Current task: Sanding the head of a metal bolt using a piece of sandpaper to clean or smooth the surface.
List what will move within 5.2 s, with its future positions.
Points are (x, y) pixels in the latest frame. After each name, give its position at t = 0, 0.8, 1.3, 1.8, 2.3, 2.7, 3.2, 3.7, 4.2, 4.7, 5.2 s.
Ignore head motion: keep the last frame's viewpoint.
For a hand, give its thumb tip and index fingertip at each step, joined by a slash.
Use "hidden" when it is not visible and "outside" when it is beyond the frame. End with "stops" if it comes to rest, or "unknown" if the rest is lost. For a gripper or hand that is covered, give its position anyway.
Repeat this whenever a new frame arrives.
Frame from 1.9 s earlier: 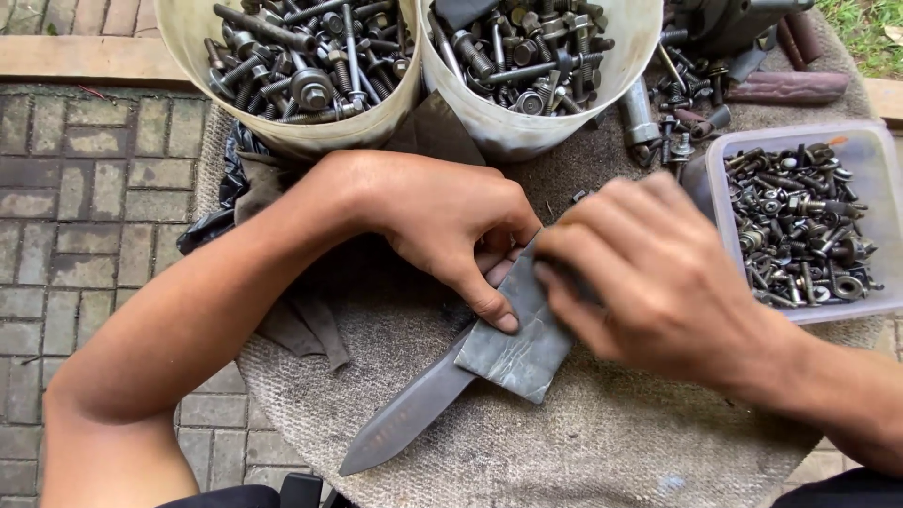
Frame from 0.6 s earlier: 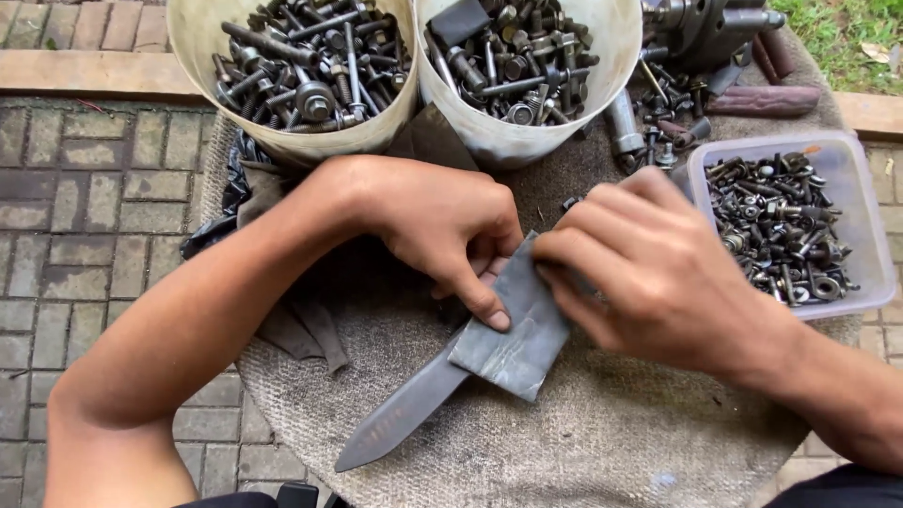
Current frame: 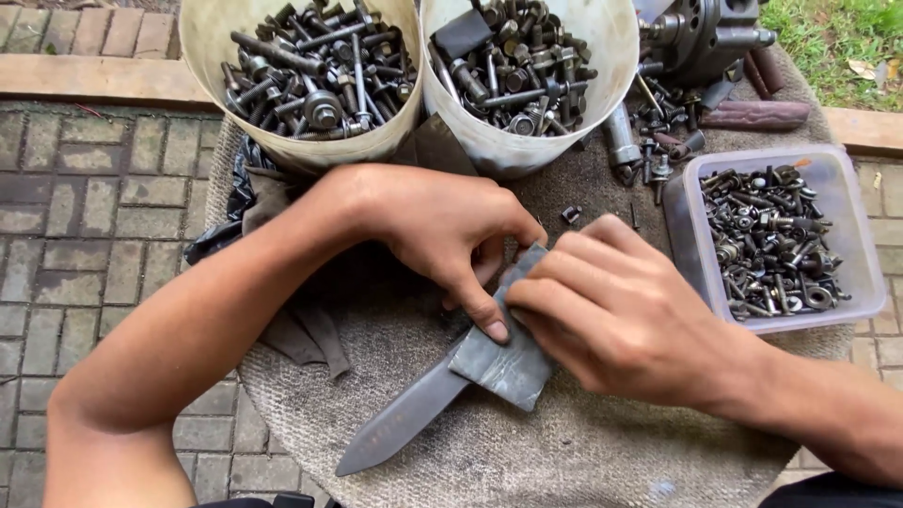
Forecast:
right hand: (513, 296)/(519, 282) (516, 283)/(523, 273) (518, 283)/(524, 269) (509, 295)/(515, 281) (507, 290)/(516, 279) (515, 281)/(526, 268) (520, 298)/(536, 279) (524, 314)/(532, 296) (523, 302)/(533, 282) (529, 300)/(538, 284) (571, 232)/(583, 225)

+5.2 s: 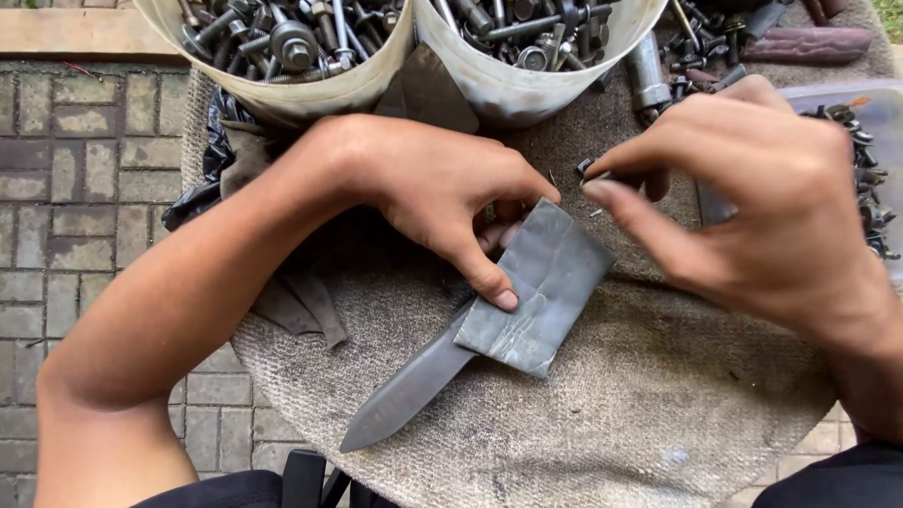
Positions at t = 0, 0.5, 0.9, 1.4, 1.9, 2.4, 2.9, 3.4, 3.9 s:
small metal bolt: hidden (673, 132) (662, 158) (655, 171) (663, 153) (685, 142) (678, 141) (660, 93) (634, 70)
left hand: (508, 310)/(508, 249) (532, 303)/(523, 199) (642, 161)/(631, 119) (663, 142)/(666, 139) (668, 129)/(666, 127) (673, 132)/(678, 116) (671, 132)/(687, 112) (652, 86)/(660, 73) (627, 64)/(631, 66)
right hand: (588, 186)/(602, 177) (700, 105)/(655, 134) (690, 119)/(644, 149) (674, 124)/(657, 162) (698, 101)/(691, 89) (675, 154)/(730, 103) (692, 150)/(718, 115) (629, 154)/(666, 129) (553, 416)/(542, 277)

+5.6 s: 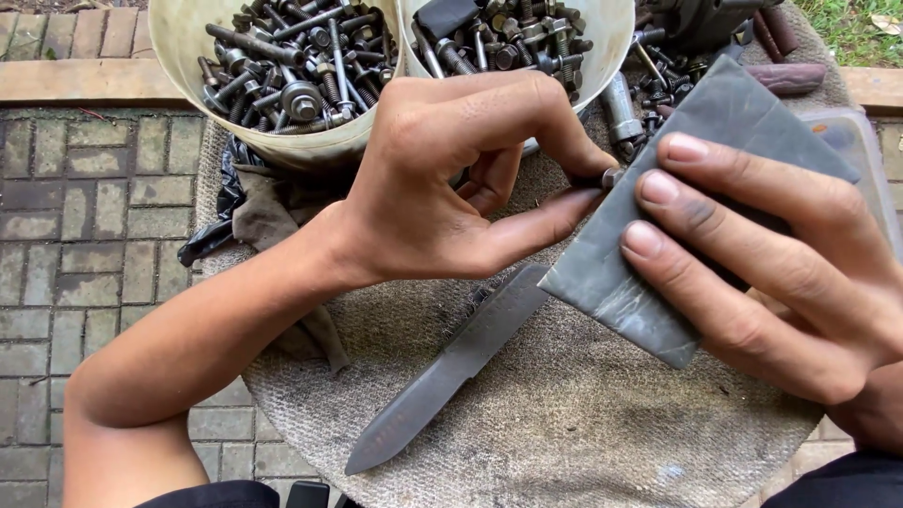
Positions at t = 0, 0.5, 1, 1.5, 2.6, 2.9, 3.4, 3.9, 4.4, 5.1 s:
folded grey sandpaper: hidden hidden (749, 191) (746, 185) (750, 177) (726, 194) (718, 194) (708, 209) (694, 216) (718, 193)
small metal bolt: (604, 178) (599, 177) (607, 185) (608, 190) (610, 196) (608, 190) (606, 192) stops
left hand: (607, 183)/(590, 171) (600, 185)/(592, 170) (610, 190)/(595, 177) (609, 194)/(597, 183) (619, 199)/(602, 190) (619, 191)/(597, 183) (612, 183)/(567, 187) (614, 193)/(581, 192) (613, 192)/(575, 192) (609, 193)/(573, 189)

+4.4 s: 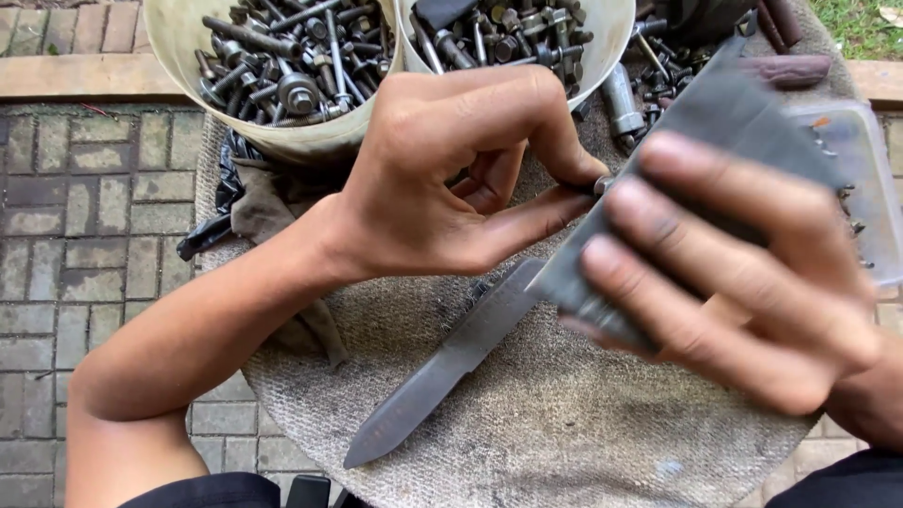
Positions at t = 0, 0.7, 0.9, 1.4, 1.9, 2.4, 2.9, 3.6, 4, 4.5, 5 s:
folded grey sandpaper: (686, 202) (709, 177) (723, 163) (722, 168) (710, 178) (700, 185) (691, 202) (696, 195) (731, 167) (729, 176) (714, 193)
left hand: (607, 179)/(568, 179) (603, 181)/(567, 177) (610, 185)/(566, 178) (610, 188)/(569, 182) (605, 183)/(566, 176) (603, 184)/(562, 177) (605, 185)/(564, 183) (606, 188)/(573, 182) (618, 205)/(600, 186) (612, 196)/(614, 179) (611, 200)/(613, 178)
right hand: (595, 280)/(596, 232) (602, 286)/(613, 217) (598, 260)/(631, 201) (610, 259)/(629, 202) (607, 285)/(618, 216) (619, 268)/(629, 200) (599, 288)/(605, 227) (626, 275)/(636, 209) (608, 265)/(639, 204) (623, 285)/(633, 214) (616, 300)/(615, 238)

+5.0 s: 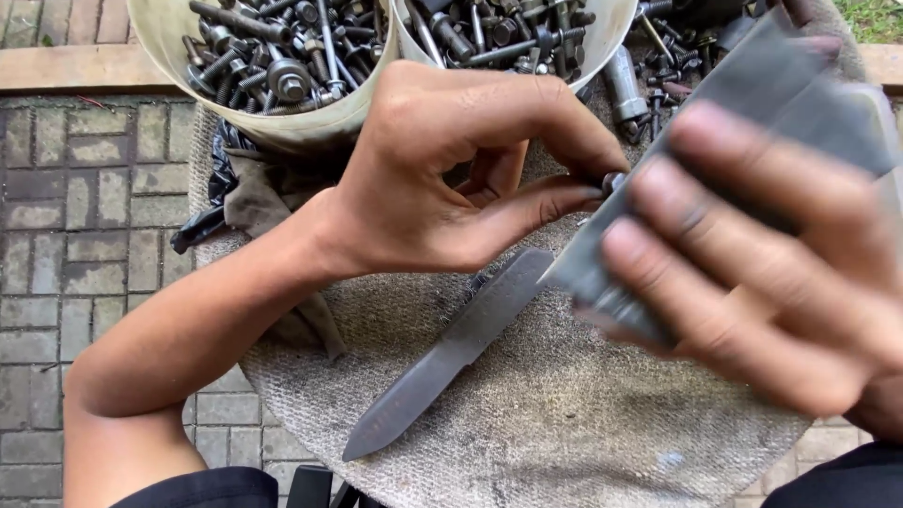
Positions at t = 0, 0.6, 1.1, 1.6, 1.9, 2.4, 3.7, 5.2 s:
folded grey sandpaper: (721, 179) (730, 174) (753, 154) (753, 156) (717, 186) (697, 211) (743, 169) (700, 205)
left hand: (613, 188)/(615, 165) (616, 190)/(616, 168) (616, 189)/(616, 166) (617, 184)/(617, 167) (615, 192)/(612, 170) (615, 183)/(608, 172) (612, 182)/(580, 180) (609, 185)/(574, 187)
right hand: (617, 292)/(616, 227) (618, 279)/(628, 212) (625, 293)/(598, 242) (622, 275)/(657, 199) (604, 297)/(614, 226) (585, 304)/(591, 248) (622, 271)/(596, 247) (622, 272)/(586, 257)

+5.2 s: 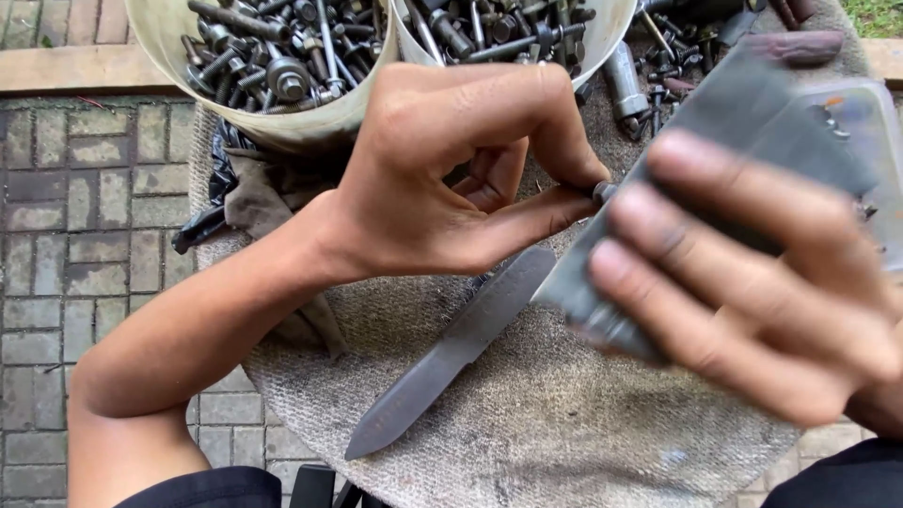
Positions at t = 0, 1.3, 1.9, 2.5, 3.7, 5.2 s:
folded grey sandpaper: (701, 200) (738, 166) (693, 213) (741, 163) (734, 169) (742, 163)
left hand: (610, 180)/(575, 183) (609, 185)/(559, 183) (612, 180)/(554, 186) (611, 177)/(556, 181) (606, 181)/(560, 185) (608, 193)/(565, 191)
right hand: (623, 267)/(587, 253) (615, 267)/(621, 215) (642, 236)/(614, 224) (624, 279)/(629, 202) (617, 268)/(592, 252) (617, 266)/(635, 191)

